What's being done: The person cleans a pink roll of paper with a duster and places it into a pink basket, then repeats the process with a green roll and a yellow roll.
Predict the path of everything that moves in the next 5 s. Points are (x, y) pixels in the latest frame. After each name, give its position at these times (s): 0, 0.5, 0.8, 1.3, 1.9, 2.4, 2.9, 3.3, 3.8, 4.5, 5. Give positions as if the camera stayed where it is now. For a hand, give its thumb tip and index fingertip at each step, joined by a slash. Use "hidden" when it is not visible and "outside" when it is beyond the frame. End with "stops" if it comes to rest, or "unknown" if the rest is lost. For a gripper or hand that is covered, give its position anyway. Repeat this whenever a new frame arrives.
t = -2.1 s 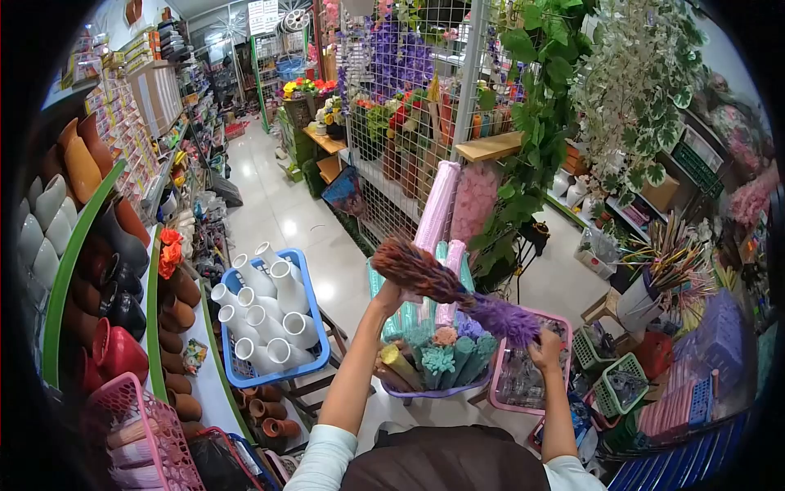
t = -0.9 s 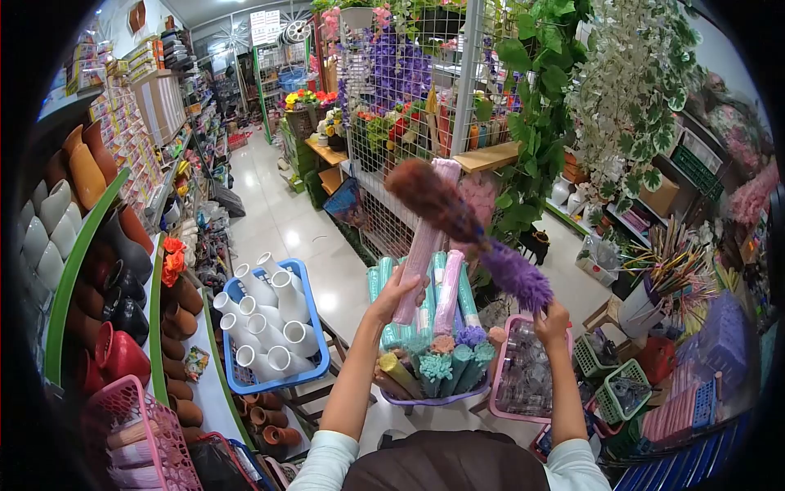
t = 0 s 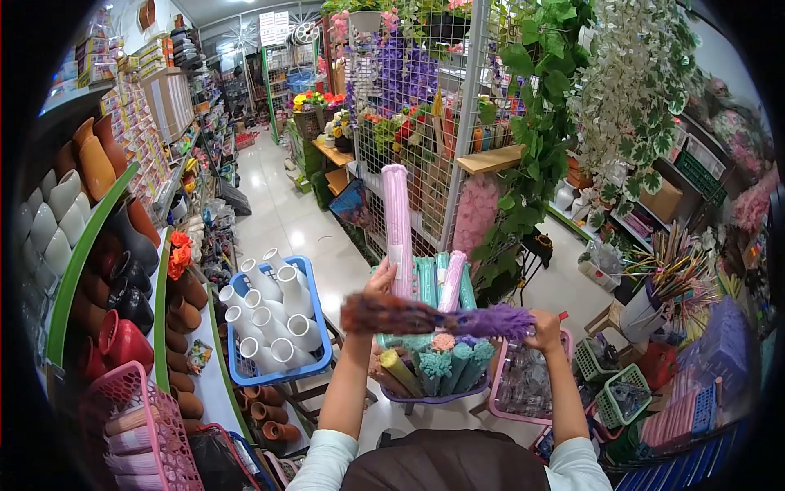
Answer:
brown and purple feather duster: (444, 320) (444, 305) (463, 241) (450, 254) (464, 230) (453, 247) (449, 325) (472, 256) (459, 307) (436, 305) (436, 305)
pink paper roll: (399, 241) (397, 245) (411, 264) (401, 259) (401, 263) (402, 274) (400, 268) (416, 282) (430, 293) (397, 283) (242, 312)
left hand: (391, 264)/(405, 254) (400, 272)/(406, 254) (401, 266)/(416, 261) (389, 259)/(409, 259) (387, 259)/(408, 264) (389, 260)/(410, 262) (386, 258)/(413, 267) (409, 268)/(423, 277) (426, 278)/(435, 286) (392, 268)/(398, 266) (250, 312)/(226, 297)
right hand: (517, 329)/(522, 315) (513, 327)/(520, 313) (513, 305)/(522, 295) (511, 306)/(517, 296) (508, 301)/(517, 291) (509, 309)/(516, 298) (514, 343)/(517, 329) (508, 323)/(515, 320) (487, 336)/(497, 332) (407, 344)/(414, 300) (297, 356)/(277, 319)

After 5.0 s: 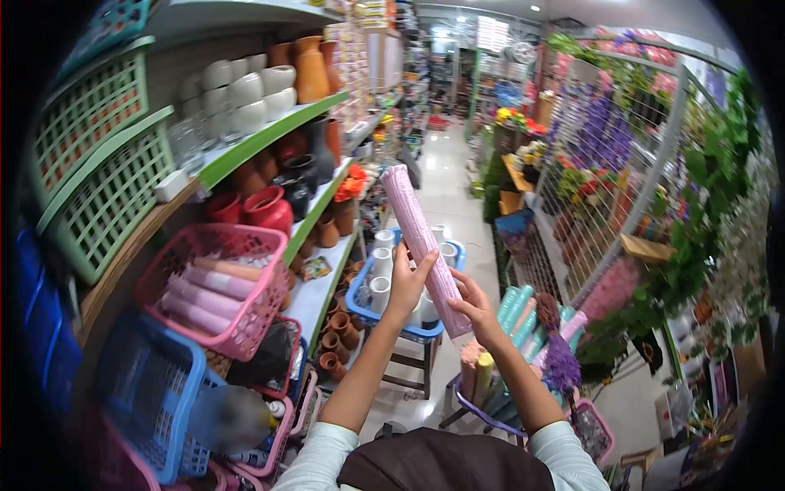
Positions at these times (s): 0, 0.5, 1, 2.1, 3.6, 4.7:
brown and purple feather duster: (554, 341) (554, 341) (554, 341) (554, 341) (589, 335) (560, 334)
pink paper roll: (424, 249) (264, 252) (212, 249) (241, 252) stops
pink paper roll: (564, 335) (564, 335) (564, 335) (564, 335) (557, 342) (542, 284)
left hand: (434, 252)/(415, 232) (279, 261)/(244, 250) (248, 268)/(232, 251) (308, 250)/(301, 236) (551, 361)/(546, 342) (527, 307)/(532, 295)
right hand: (449, 302)/(447, 270) (298, 269)/(288, 252) (241, 258)/(235, 245) (318, 255)/(315, 240) (577, 411)/(582, 411) (592, 400)/(598, 395)

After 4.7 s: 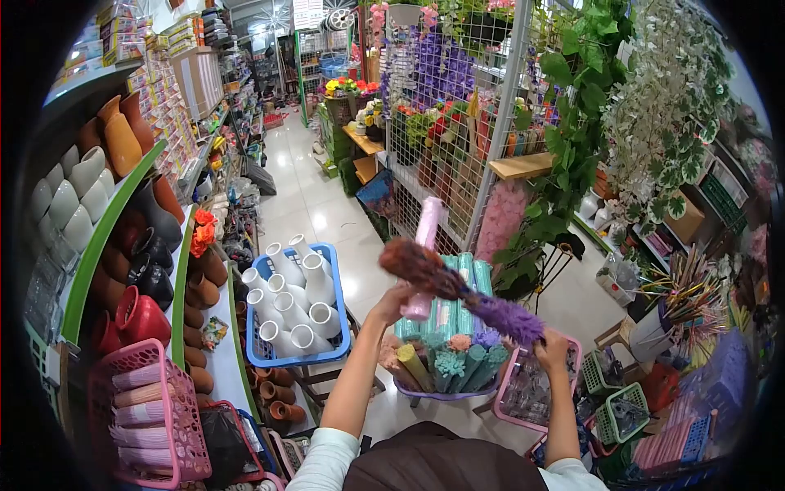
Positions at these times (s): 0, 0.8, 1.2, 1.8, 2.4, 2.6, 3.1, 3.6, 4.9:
brown and purple feather duster: (466, 295) (460, 256) (450, 276) (458, 264) (466, 254) (454, 277) (467, 250) (469, 252) (488, 264)
pink paper roll: (423, 255) (417, 256) (410, 254) (404, 268) (410, 280) (407, 275) (407, 285) (411, 287) (417, 296)
left hand: (417, 288)/(418, 269) (408, 292)/(422, 265) (401, 271)/(413, 266) (396, 272)/(412, 268) (398, 273)/(419, 280) (391, 271)/(412, 272) (403, 277)/(415, 267) (400, 280)/(416, 274) (405, 280)/(424, 288)
right hand: (535, 340)/(539, 332) (530, 312)/(533, 309) (521, 316)/(526, 311) (528, 316)/(530, 309) (525, 318)/(529, 314) (524, 324)/(527, 320) (524, 316)/(528, 311) (526, 317)/(528, 310) (520, 343)/(525, 341)

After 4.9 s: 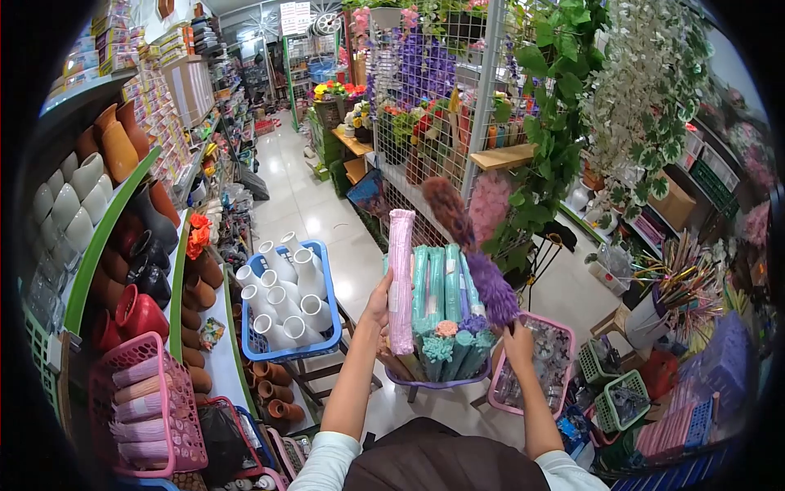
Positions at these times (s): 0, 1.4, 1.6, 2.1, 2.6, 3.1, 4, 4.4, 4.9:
brown and purple feather duster: (472, 252) (446, 289) (446, 289) (446, 289) (446, 289) (446, 289) (446, 289) hidden hidden
pink paper roll: (400, 281) (407, 278) (377, 279) (223, 326) (123, 417) (133, 443) (137, 447) (130, 446) (117, 449)
left hand: (388, 267)/(408, 275) (397, 265)/(411, 266) (365, 271)/(378, 267) (227, 330)/(213, 313) (143, 417)/(120, 417) (155, 448)/(145, 452) (196, 456)/(187, 452) (196, 456)/(190, 455) (199, 459)/(194, 456)
right hand: (506, 327)/(511, 325) (412, 314)/(424, 286) (388, 317)/(395, 285) (260, 342)/(248, 315) (143, 410)/(128, 395) (142, 441)/(130, 432) (189, 437)/(194, 431) (201, 447)/(211, 447) (191, 452)/(198, 452)

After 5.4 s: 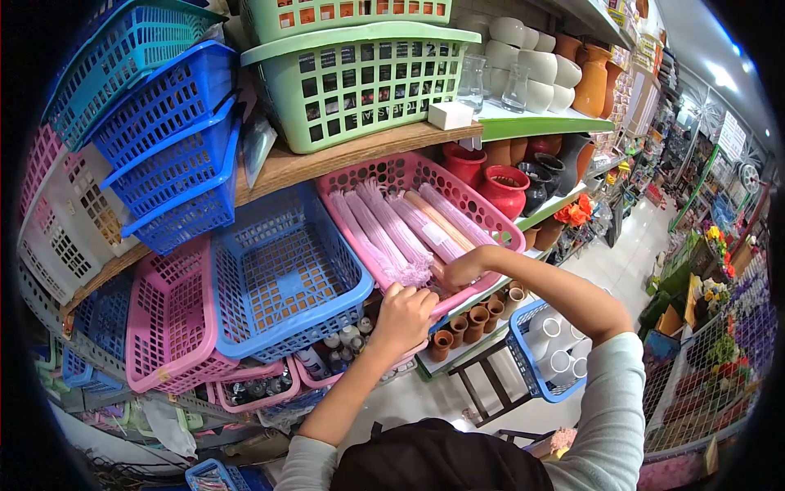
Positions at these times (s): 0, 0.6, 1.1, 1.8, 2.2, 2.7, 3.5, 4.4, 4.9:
left hand: (433, 316)/(430, 308) (433, 317)/(431, 308) (432, 318)/(435, 311) (439, 316)/(441, 313) (435, 320)/(438, 314) (434, 315)/(438, 305) (440, 306)/(437, 294) (600, 385)/(604, 374) (603, 477)/(609, 471)
right hand: (454, 296)/(454, 296) (460, 276)/(461, 280) (474, 269)/(477, 274) (485, 265)/(477, 263) (486, 267)/(482, 265) (478, 270)/(476, 271) (474, 245)/(470, 242) (602, 394)/(607, 383) outside

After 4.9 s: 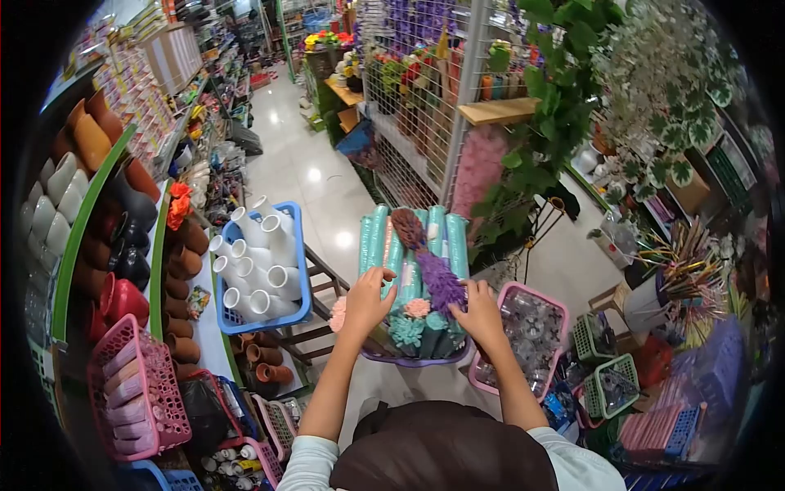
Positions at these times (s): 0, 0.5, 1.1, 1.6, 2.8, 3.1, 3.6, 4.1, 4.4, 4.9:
brown and purple feather duster: (424, 255) (424, 255) (439, 251) (428, 215) (427, 229) (441, 195) (439, 229) (435, 255) (436, 244) (430, 249)
mint green paper roll: (395, 317) (394, 315) (381, 298) (382, 276) (379, 227) (392, 230) (379, 230) (374, 223) (379, 242) (376, 263)
left hand: (394, 288)/(389, 278) (391, 319)/(393, 297) (370, 285)/(366, 262) (317, 234)/(340, 232) (363, 244)/(372, 228) (385, 260)/(387, 231) (368, 246)/(377, 224) (356, 248)/(367, 234) (367, 253)/(384, 238) (352, 249)/(388, 236)
right hand: (454, 305)/(465, 286) (471, 322)/(477, 303) (476, 318)/(478, 309) (465, 310)/(466, 308) (513, 298)/(515, 280) (529, 264)/(533, 258) (526, 270)/(532, 269) (522, 278)/(528, 274) stops

